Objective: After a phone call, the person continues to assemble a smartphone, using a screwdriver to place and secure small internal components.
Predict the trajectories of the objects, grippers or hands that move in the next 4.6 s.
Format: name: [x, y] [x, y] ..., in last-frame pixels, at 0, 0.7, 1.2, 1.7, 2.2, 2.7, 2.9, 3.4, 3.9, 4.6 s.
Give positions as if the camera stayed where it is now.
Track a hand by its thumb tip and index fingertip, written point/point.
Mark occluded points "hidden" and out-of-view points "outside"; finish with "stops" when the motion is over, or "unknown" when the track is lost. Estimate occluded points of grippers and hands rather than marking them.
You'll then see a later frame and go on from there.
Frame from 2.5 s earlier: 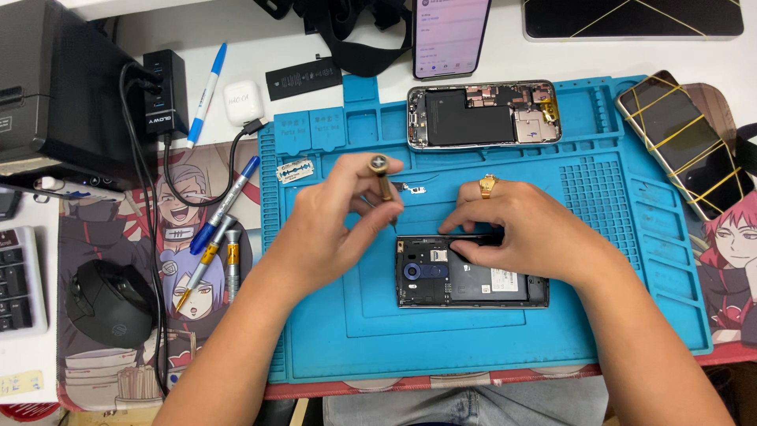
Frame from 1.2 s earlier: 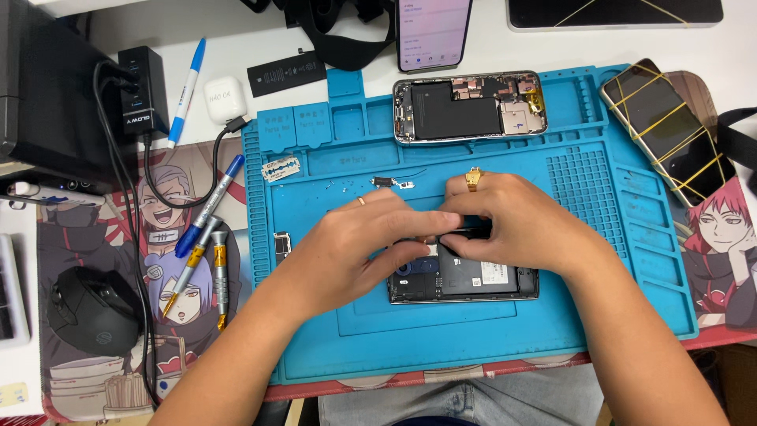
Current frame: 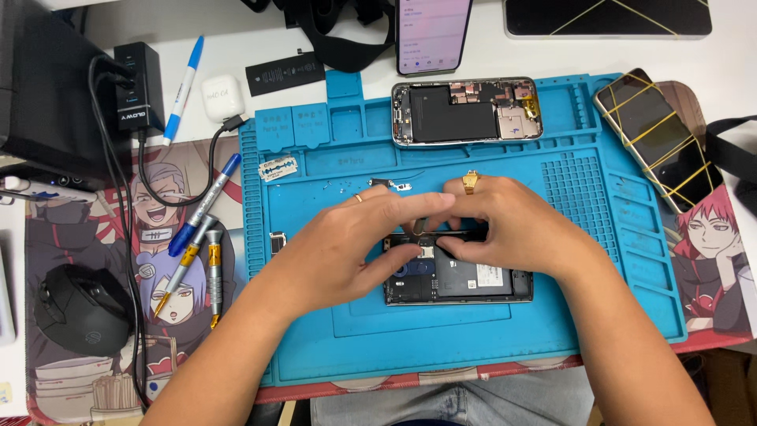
bronze precision screwdriver: [420, 225] [372, 177] [359, 176] [428, 237] [436, 247] [445, 259] [450, 264] [443, 246] [435, 238] [371, 179]
left hand: [418, 250]/[445, 203] [373, 197]/[373, 177] [367, 192]/[357, 169] [426, 255]/[439, 205] [435, 269]/[468, 247] [444, 267]/[478, 242] [439, 270]/[479, 253] [437, 269]/[463, 228] [430, 263]/[443, 203] [377, 195]/[372, 173]
right hand: [445, 236]/[430, 235] [442, 240]/[431, 237] [442, 241]/[430, 238] [446, 236]/[440, 241] [447, 245]/[435, 240] [454, 238]/[435, 239] [457, 243]/[443, 239] [456, 234]/[451, 241] [441, 237]/[435, 234] [443, 240]/[430, 237]

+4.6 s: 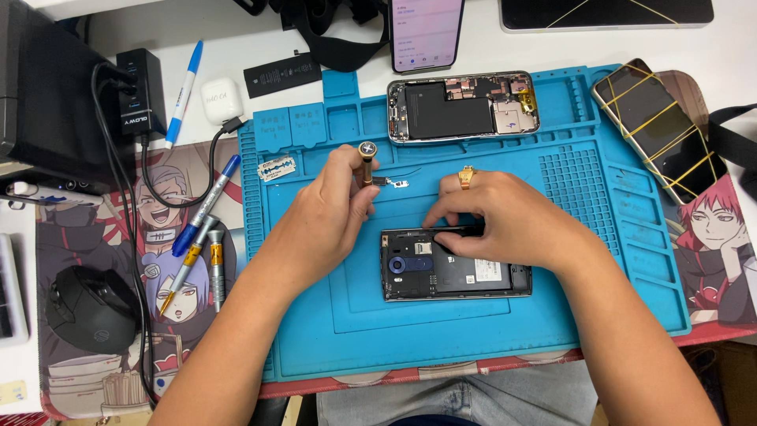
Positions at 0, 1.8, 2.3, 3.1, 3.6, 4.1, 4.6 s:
bronze precision screwdriver: [367, 176] [345, 164] [333, 163] [327, 163] [326, 161] [334, 159] [336, 161]
black opened smartphone with blue camera module: [457, 263] [473, 244] stops
left hand: [373, 193]/[368, 170] [354, 172]/[336, 114] [339, 172]/[338, 116] [334, 172]/[336, 123] [331, 164]/[318, 113] [339, 154]/[306, 111] [342, 162]/[306, 115]
right hand: [440, 236]/[428, 234] [422, 385]/[418, 380] unknown

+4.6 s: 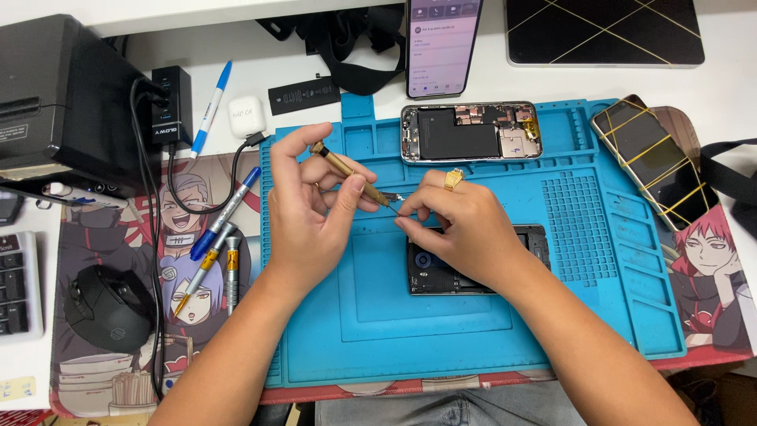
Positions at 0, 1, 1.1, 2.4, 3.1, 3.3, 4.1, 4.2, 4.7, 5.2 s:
bronze precision screwdriver: [354, 178] [388, 211] [390, 211] [405, 221] [403, 220] [400, 214] [362, 190] [362, 191] [358, 187] [373, 195]
left hand: [359, 178]/[329, 135] [390, 210]/[391, 172] [395, 211]/[397, 176] [403, 217]/[428, 204] [405, 216]/[426, 194] [396, 210]/[411, 181] [362, 174]/[370, 150] [364, 175]/[372, 150] [358, 172]/[358, 143] [367, 184]/[359, 155]
right hand: [399, 220]/[405, 219] [445, 238]/[452, 231] [445, 237]/[451, 231] [437, 233]/[435, 230] [437, 220]/[437, 222] [479, 166]/[471, 181] [487, 176]/[453, 190] [470, 189]/[438, 205] [427, 210]/[407, 205] [402, 240]/[404, 230]

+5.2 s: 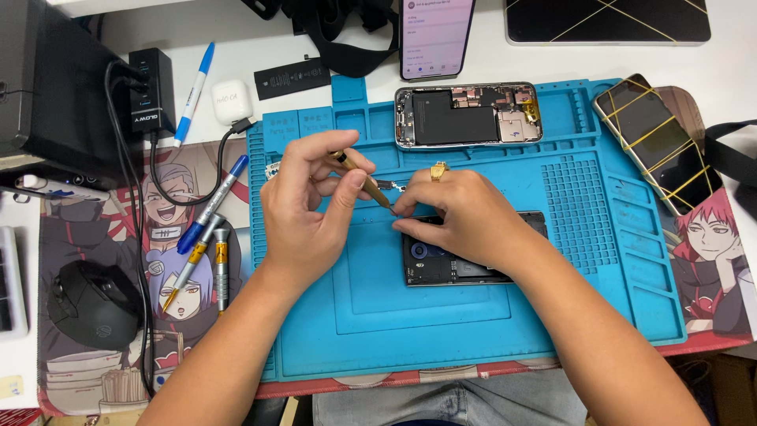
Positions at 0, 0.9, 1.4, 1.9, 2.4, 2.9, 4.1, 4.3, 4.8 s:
bronze precision screwdriver: [364, 181] hidden hidden hidden hidden hidden hidden hidden [343, 181]
left hand: [358, 170]/[349, 139] [419, 251]/[417, 238] [426, 256]/[429, 250] [430, 263]/[438, 257] [430, 264]/[443, 265] [431, 269]/[438, 258] [435, 292]/[445, 275] [433, 272]/[438, 262] [347, 155]/[348, 139]
right hand: [397, 228]/[399, 217] [418, 232]/[412, 220] [424, 231]/[411, 222] [425, 229]/[412, 223] [419, 232]/[418, 226] [415, 236]/[419, 225] [416, 231]/[418, 223] [413, 229]/[415, 223] [419, 222]/[415, 221]

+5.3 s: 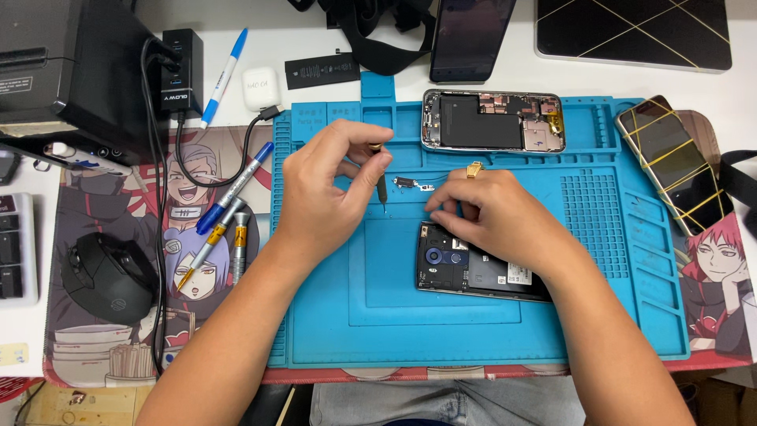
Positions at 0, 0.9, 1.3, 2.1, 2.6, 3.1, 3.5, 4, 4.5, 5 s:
bronze precision screwdriver: [380, 176] [401, 179] [401, 180] [400, 181] [399, 181] [402, 184] [402, 187] [410, 197] [415, 204] [426, 212]
left hand: [385, 152]/[388, 134] [392, 158]/[383, 141] [392, 160]/[386, 142] [392, 162]/[386, 144] [388, 162]/[384, 143] [393, 164]/[390, 148] [395, 168]/[389, 149] [411, 183]/[405, 167] [418, 191]/[417, 174] [428, 206]/[441, 195]
right hand: [438, 218]/[432, 212] [425, 219]/[423, 213] [421, 224]/[421, 214] [426, 220]/[424, 213] [424, 220]/[425, 215] [426, 222]/[425, 213] [466, 229]/[458, 225] [469, 243]/[449, 232] [460, 242]/[441, 233] [457, 240]/[440, 232]

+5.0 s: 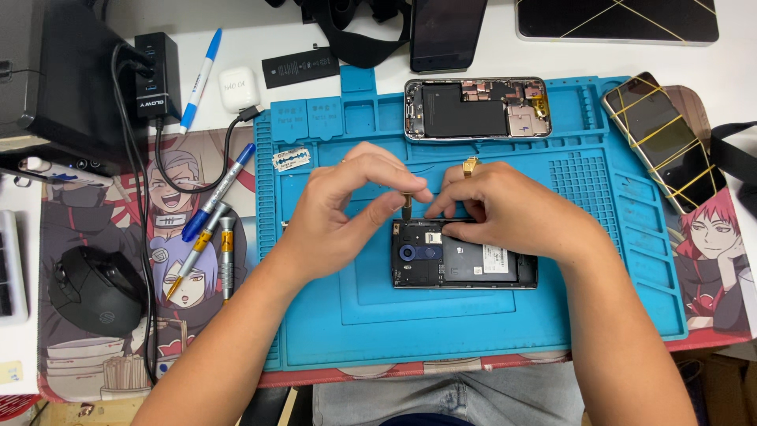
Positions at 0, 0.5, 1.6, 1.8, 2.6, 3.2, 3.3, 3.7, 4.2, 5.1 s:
bronze precision screwdriver: [407, 206] [406, 206] [401, 207] [407, 206] [382, 175] [379, 167] [380, 167] [386, 170] [380, 168] [417, 202]
left hand: [409, 199]/[421, 187] [408, 199]/[418, 189] [419, 211]/[420, 200] [420, 213]/[426, 201] [383, 183]/[395, 137] [385, 168]/[367, 118] [385, 169]/[366, 120] [390, 174]/[373, 124] [386, 170]/[360, 121] [413, 213]/[416, 174]
right hand: [446, 232]/[428, 225] [443, 231]/[428, 226] [440, 221]/[414, 223] [443, 222]/[422, 225] [434, 219]/[408, 214] [410, 221]/[402, 207] [408, 225]/[405, 213] [405, 224]/[412, 219] [403, 217]/[418, 218] [431, 227]/[425, 220]

